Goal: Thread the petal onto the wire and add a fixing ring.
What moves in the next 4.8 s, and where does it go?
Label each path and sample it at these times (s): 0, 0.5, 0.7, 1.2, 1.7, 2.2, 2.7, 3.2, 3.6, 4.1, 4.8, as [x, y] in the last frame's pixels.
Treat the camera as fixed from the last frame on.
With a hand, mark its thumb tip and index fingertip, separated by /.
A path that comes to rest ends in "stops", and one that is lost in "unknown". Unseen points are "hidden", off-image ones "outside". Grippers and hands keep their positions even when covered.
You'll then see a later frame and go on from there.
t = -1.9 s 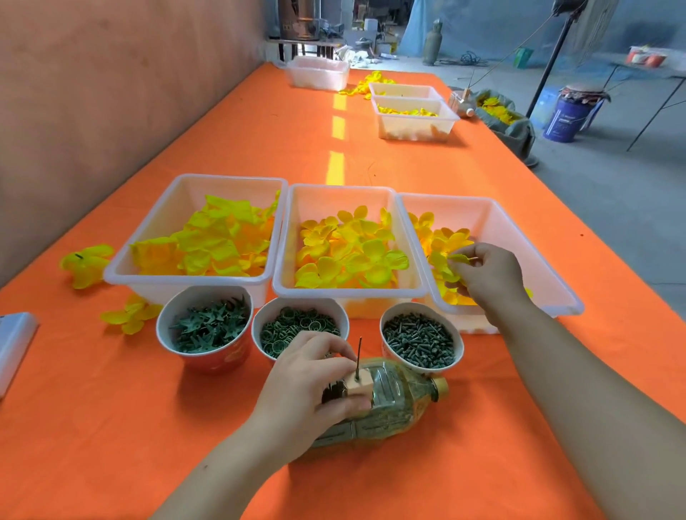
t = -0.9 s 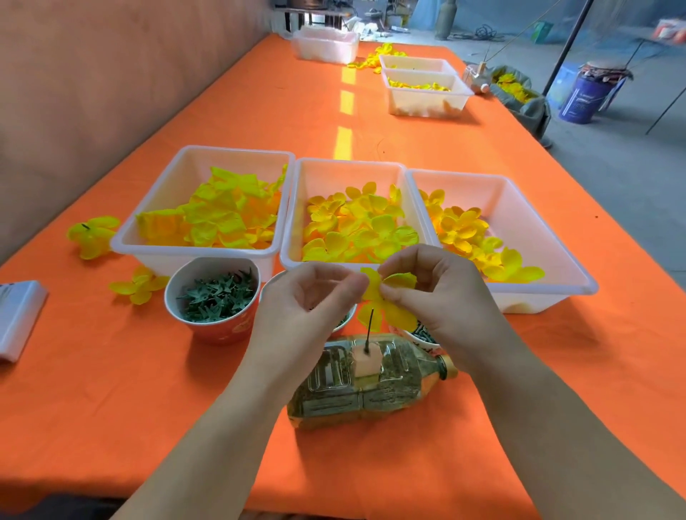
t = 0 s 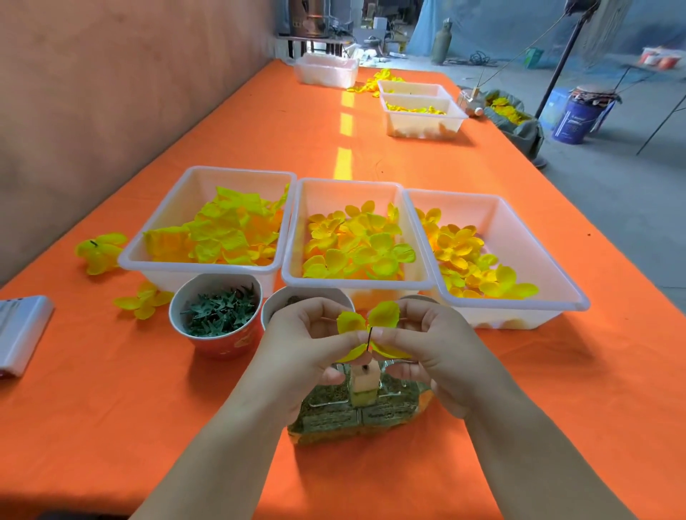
small yellow fabric petal: [370, 330] [374, 315] [369, 323] [366, 328] [365, 354] [362, 357] [363, 360] [364, 359] [364, 354] [366, 348] [389, 287]
small green plastic stem piece: [364, 363] [364, 363] [364, 363] hidden hidden hidden hidden hidden hidden hidden [391, 287]
left hand: [368, 331]/[360, 324] [373, 326]/[370, 302] [369, 323]/[372, 313] [361, 332]/[369, 319] [358, 347]/[358, 325] [357, 357]/[358, 330] [344, 352]/[363, 333] [355, 358]/[362, 339] [353, 340]/[352, 353] [350, 347]/[352, 332] [333, 317]/[347, 329]
right hand: [367, 330]/[368, 318] [374, 317]/[370, 302] [367, 320]/[368, 316] [362, 324]/[365, 323] [367, 350]/[372, 341] [368, 347]/[369, 344] [372, 355]/[373, 334] [374, 356]/[370, 350] [370, 338]/[375, 344] [369, 347]/[366, 344] [383, 292]/[387, 287]

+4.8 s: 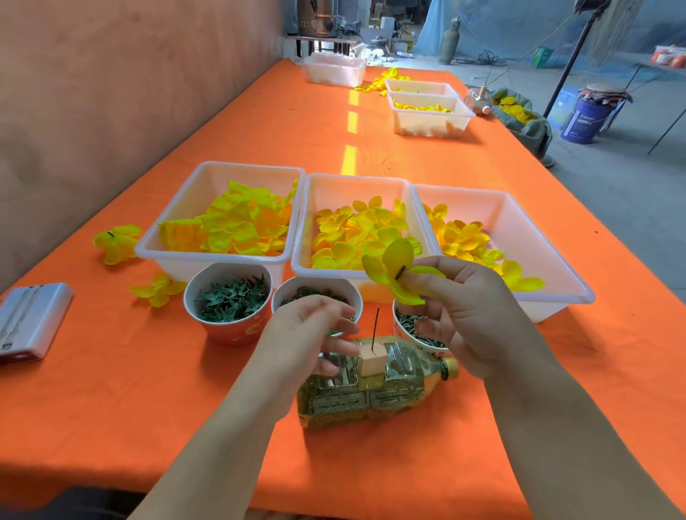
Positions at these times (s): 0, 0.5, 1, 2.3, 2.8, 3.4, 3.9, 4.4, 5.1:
small yellow fabric petal: [398, 272] [404, 282] [410, 286] [383, 260] [381, 243] [332, 222] [332, 292] [335, 299] [338, 298]
small green plastic stem piece: [400, 272] [405, 282] [413, 287] hidden hidden [405, 241] [373, 308] [383, 293] [382, 294]
left hand: [343, 303]/[357, 315] [374, 349]/[372, 351] [385, 330]/[385, 323] [393, 256]/[390, 251] [394, 241]/[381, 227] [342, 214]/[344, 215] [334, 280]/[357, 289] [330, 281]/[361, 285] [334, 282]/[364, 286]
right hand: [393, 277]/[396, 273] [399, 285]/[403, 282] [402, 294]/[402, 284] [376, 267]/[395, 250] [433, 198]/[384, 234] [406, 252]/[406, 243] [373, 309]/[370, 307] [371, 302]/[372, 302] [373, 297]/[378, 304]

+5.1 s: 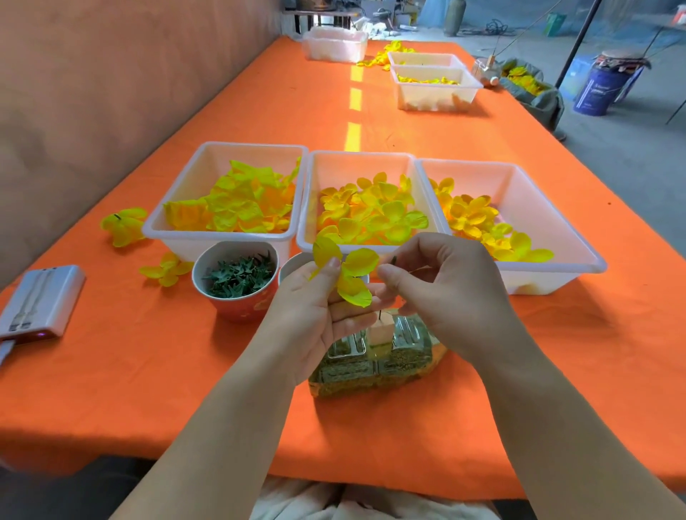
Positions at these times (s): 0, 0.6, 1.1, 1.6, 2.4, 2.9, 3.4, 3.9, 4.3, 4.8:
small green plastic stem piece: [388, 264] [381, 283] hidden hidden hidden hidden hidden hidden hidden hidden
small green plastic stem piece: hidden hidden hidden hidden [413, 253] [382, 269] [383, 266] [381, 267] stops
right hand: [379, 267]/[384, 273] [367, 294]/[384, 299] [372, 320]/[368, 312] [427, 292]/[424, 282] [414, 257]/[414, 253] [380, 273]/[379, 277] [382, 269]/[382, 273] [383, 271]/[382, 275] stops

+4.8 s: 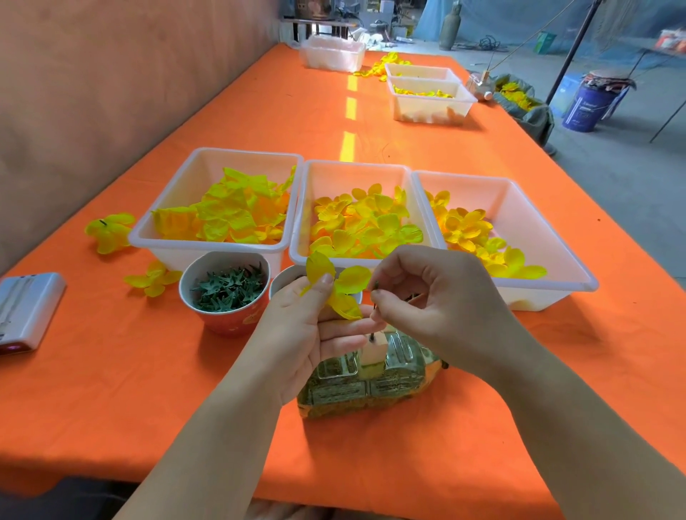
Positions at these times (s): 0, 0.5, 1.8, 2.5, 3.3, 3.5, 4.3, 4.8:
small yellow fabric petal: [337, 284] [338, 284] [403, 273] [377, 295] [373, 296] [373, 296] [377, 295] [375, 304]
small green plastic stem piece: [375, 289] [376, 288] [373, 336] stops
left hand: [332, 269]/[358, 277] [334, 269]/[360, 275] [370, 278]/[394, 264] [373, 282]/[380, 291] [367, 283]/[387, 283] [371, 291]/[380, 298] [387, 291]/[384, 296] [401, 299]/[391, 291]
right hand: [376, 294]/[374, 295] [377, 292]/[378, 293] [430, 221]/[395, 247] [377, 287]/[365, 271] [376, 285]/[368, 267] [375, 289]/[366, 269] [381, 286]/[377, 267] [378, 295]/[374, 272]

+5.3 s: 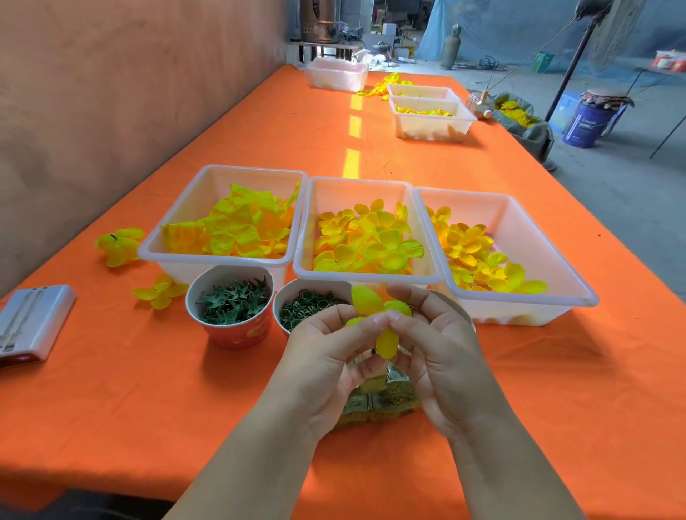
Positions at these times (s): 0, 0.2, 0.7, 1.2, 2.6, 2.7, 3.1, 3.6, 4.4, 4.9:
small yellow fabric petal: [379, 317] [380, 312] [381, 318] [377, 329] [377, 346] [377, 346] [377, 345] [378, 349] stops
large yellow fabric petal: hidden hidden hidden hidden [393, 250] [391, 250] [378, 243] [384, 248] [383, 251] [373, 257]
left hand: [392, 321]/[384, 314] [393, 308]/[387, 305] [390, 310]/[390, 308] [373, 310]/[351, 286] [383, 338]/[387, 335] [383, 338]/[388, 336] [383, 337]/[384, 335] [382, 341]/[383, 337] [325, 295]/[332, 301] [343, 261]/[335, 258]
right hand: [382, 316]/[382, 290] [384, 304]/[385, 283] [382, 305]/[384, 287] [379, 315]/[386, 297] [420, 251]/[403, 229] [416, 258]/[392, 234] [387, 244]/[399, 239] [406, 245]/[404, 234] [407, 252]/[413, 262] [388, 274]/[395, 246]

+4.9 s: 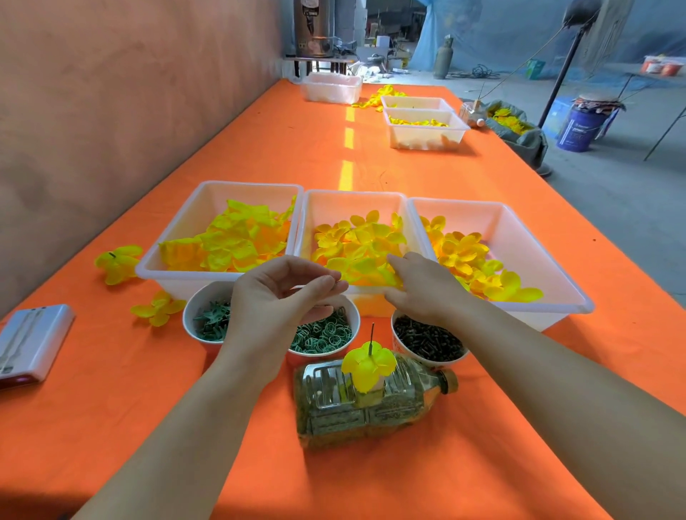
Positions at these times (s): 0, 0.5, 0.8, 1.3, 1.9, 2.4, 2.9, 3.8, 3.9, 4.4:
large yellow fabric petal: [368, 269] [370, 271] [370, 272] [371, 271] [371, 272] [371, 272] [371, 272] [383, 246] [382, 258] [372, 300]
green plastic fixing ring: [337, 281] [350, 305] [358, 320] [372, 344] [370, 349] [369, 358] stops
left hand: [335, 277]/[327, 274] [398, 328]/[389, 318] [382, 327]/[382, 325] [378, 345]/[373, 341] [375, 352]/[373, 348] [363, 356]/[364, 355] [367, 361]/[367, 357] [346, 258]/[318, 241] [358, 259]/[348, 252] [374, 306]/[366, 290]
right hand: [383, 286]/[390, 257] [382, 285]/[392, 244] [383, 286]/[393, 245] [383, 286]/[394, 247] [412, 300]/[408, 289] [375, 356]/[377, 353] [374, 358]/[377, 358] [393, 240]/[391, 236] [391, 256]/[385, 246] [373, 302]/[363, 300]

